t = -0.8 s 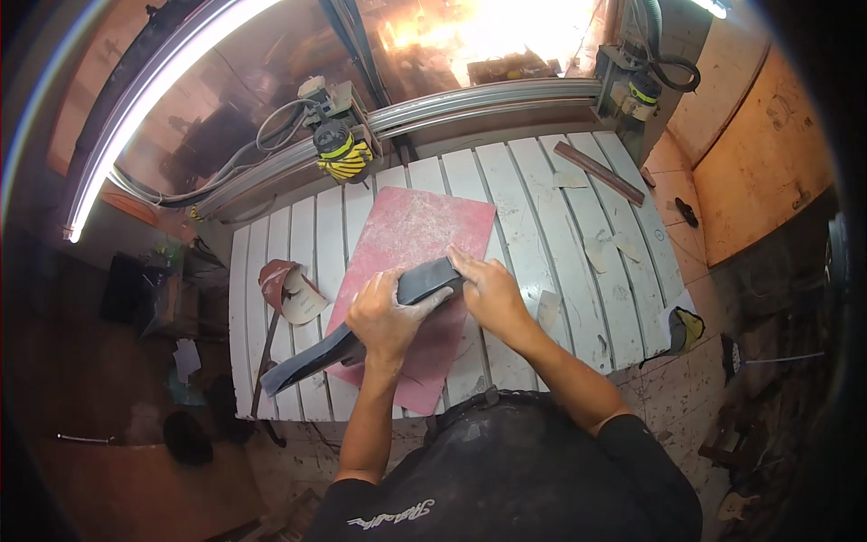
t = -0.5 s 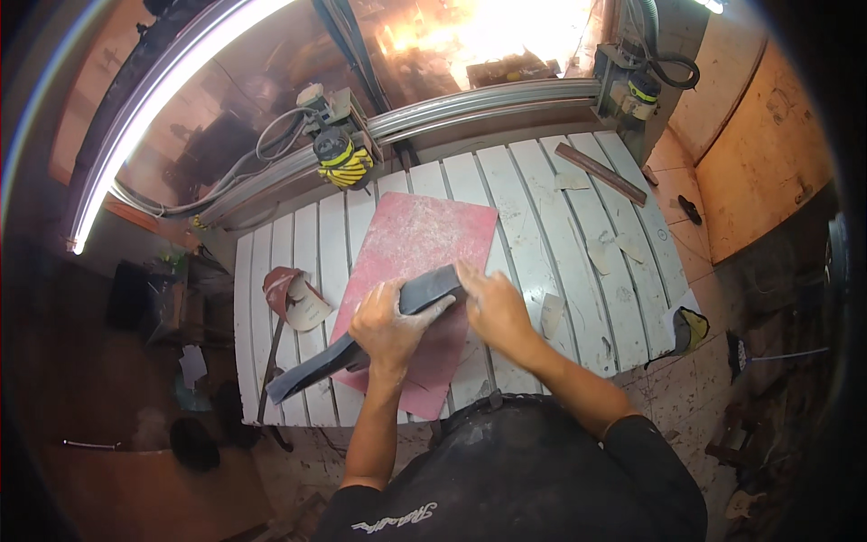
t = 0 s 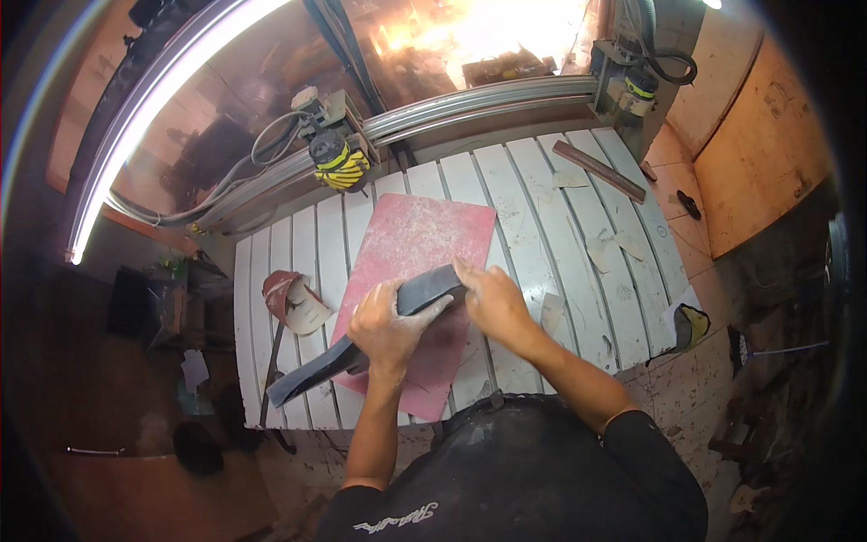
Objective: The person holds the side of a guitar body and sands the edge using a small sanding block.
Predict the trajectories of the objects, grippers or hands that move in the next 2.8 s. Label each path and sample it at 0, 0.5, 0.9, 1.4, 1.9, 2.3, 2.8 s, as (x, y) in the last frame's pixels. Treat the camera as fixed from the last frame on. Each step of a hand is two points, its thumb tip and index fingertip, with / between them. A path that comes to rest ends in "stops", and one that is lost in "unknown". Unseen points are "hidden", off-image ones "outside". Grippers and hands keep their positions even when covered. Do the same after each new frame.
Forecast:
small pale sanding block: (462, 274) (460, 268) (439, 285) (437, 276) (440, 270) (439, 272) (431, 278)
right hand: (471, 297)/(448, 265) (466, 294)/(442, 265) (459, 308)/(431, 276) (450, 308)/(421, 278) (449, 302)/(420, 270) (459, 295)/(433, 263) (460, 296)/(431, 263)

